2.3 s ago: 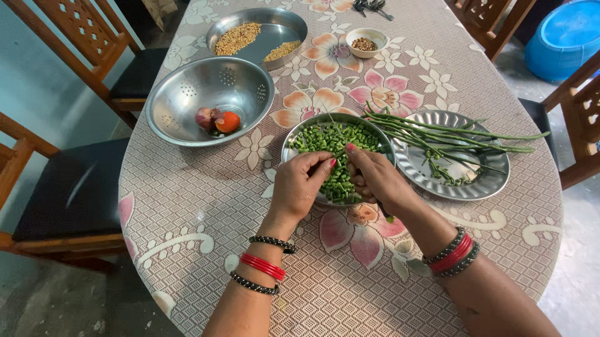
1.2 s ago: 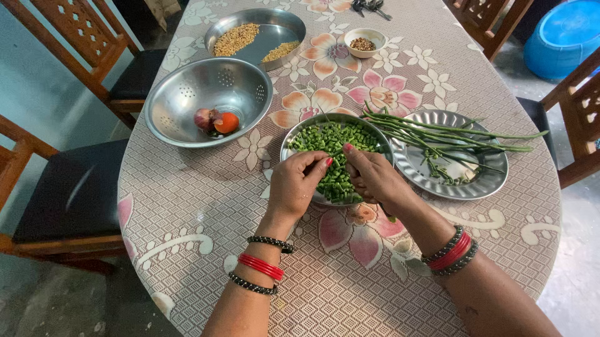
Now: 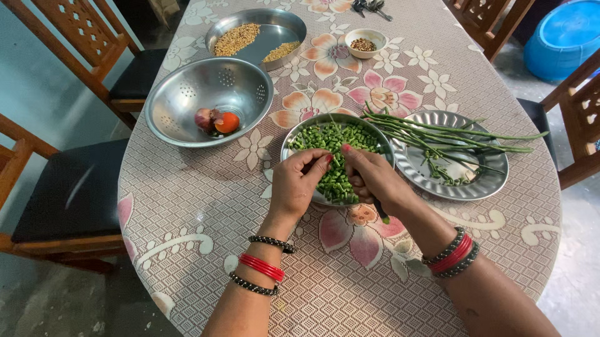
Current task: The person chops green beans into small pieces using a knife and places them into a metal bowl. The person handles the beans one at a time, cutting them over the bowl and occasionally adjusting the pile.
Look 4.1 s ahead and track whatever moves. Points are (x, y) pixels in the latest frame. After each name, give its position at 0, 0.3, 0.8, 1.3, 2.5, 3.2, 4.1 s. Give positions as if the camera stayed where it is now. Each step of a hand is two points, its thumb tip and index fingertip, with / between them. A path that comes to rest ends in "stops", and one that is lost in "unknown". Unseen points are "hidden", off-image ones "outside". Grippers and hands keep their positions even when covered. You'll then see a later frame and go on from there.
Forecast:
kitchen knife with black and green handle: (352, 159) (347, 160) (352, 157) (357, 157) (345, 160) (346, 155) (371, 146)
right hand: (348, 147)/(356, 173) (346, 150)/(352, 177) (351, 145)/(356, 174) (354, 144)/(356, 173) (344, 154)/(350, 177) (338, 160)/(351, 169) (356, 156)/(370, 149)

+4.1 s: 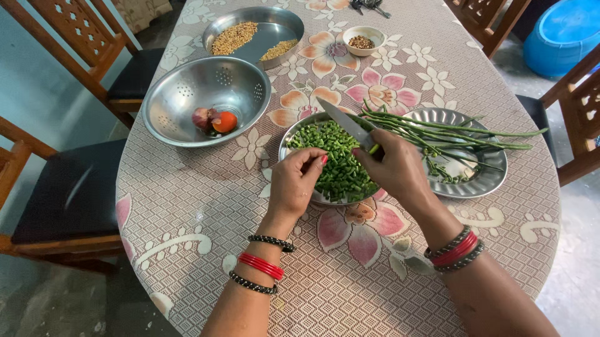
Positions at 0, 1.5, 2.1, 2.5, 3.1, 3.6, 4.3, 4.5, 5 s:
kitchen knife with black and green handle: (368, 143) (443, 126) (367, 136) (398, 118) (355, 145) (360, 151) (357, 140) (368, 135) (437, 120)
long green bean: hidden hidden (304, 147) (293, 117) (276, 154) (276, 157) (267, 183) (266, 185) (260, 184)
left hand: (323, 159)/(325, 154) (322, 155)/(327, 152) (310, 152)/(317, 137) (311, 149)/(310, 132) (324, 154)/(318, 144) (323, 159)/(323, 147) (334, 163)/(329, 151) (330, 160)/(325, 151) (320, 157)/(317, 147)
right hand: (354, 153)/(368, 146) (437, 133)/(444, 120) (364, 136)/(365, 124) (379, 125)/(381, 114) (362, 130)/(342, 153) (357, 137)/(354, 161) (352, 142)/(360, 160) (358, 143)/(370, 145) (434, 124)/(440, 118)

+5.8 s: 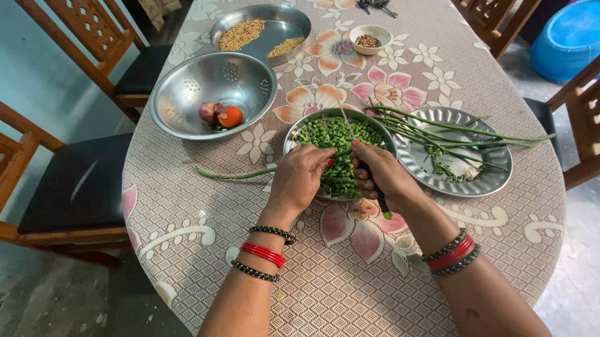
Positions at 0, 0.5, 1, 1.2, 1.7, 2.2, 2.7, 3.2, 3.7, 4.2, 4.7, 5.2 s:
long green bean: (272, 169) (273, 172) (278, 175) (278, 176) (282, 180) stops
left hand: (328, 162)/(333, 151) (326, 159)/(330, 148) (335, 162)/(337, 152) (335, 161)/(336, 150) (337, 162)/(341, 152) (336, 161)/(337, 152) (340, 162)/(341, 156) (340, 161)/(337, 153) (337, 159)/(334, 152) (341, 162)/(339, 154) (339, 159)/(335, 151) (336, 156)/(332, 149)

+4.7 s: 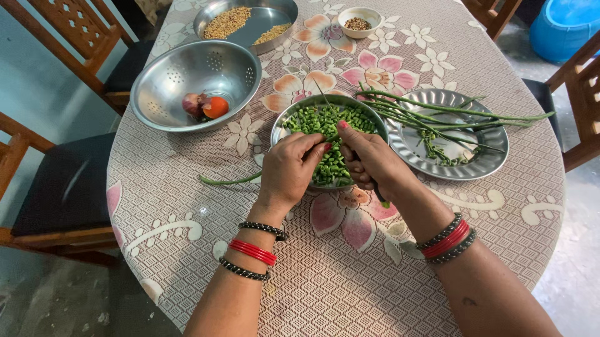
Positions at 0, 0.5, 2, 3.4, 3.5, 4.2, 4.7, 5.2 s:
long green bean: (268, 169) (267, 169) (274, 174) (276, 174) (276, 174) (275, 170) stops
right hand: (345, 123)/(354, 155) (352, 117)/(357, 156) (340, 130)/(337, 157) (345, 124)/(346, 153) (345, 124)/(347, 153) (349, 119)/(353, 157) (349, 121)/(352, 151) (347, 121)/(354, 156)

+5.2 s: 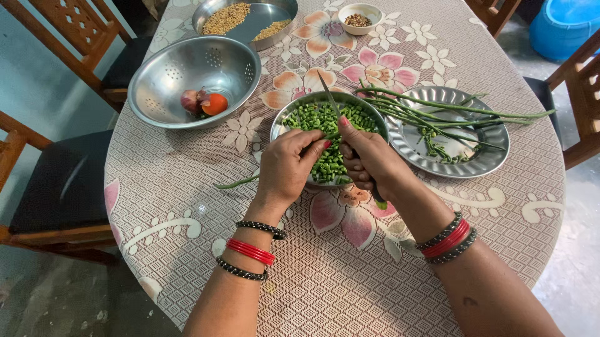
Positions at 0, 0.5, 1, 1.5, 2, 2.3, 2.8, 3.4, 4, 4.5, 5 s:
long green bean: (277, 168) (281, 171) (278, 170) (283, 172) (277, 169) (278, 166) (283, 170) stops

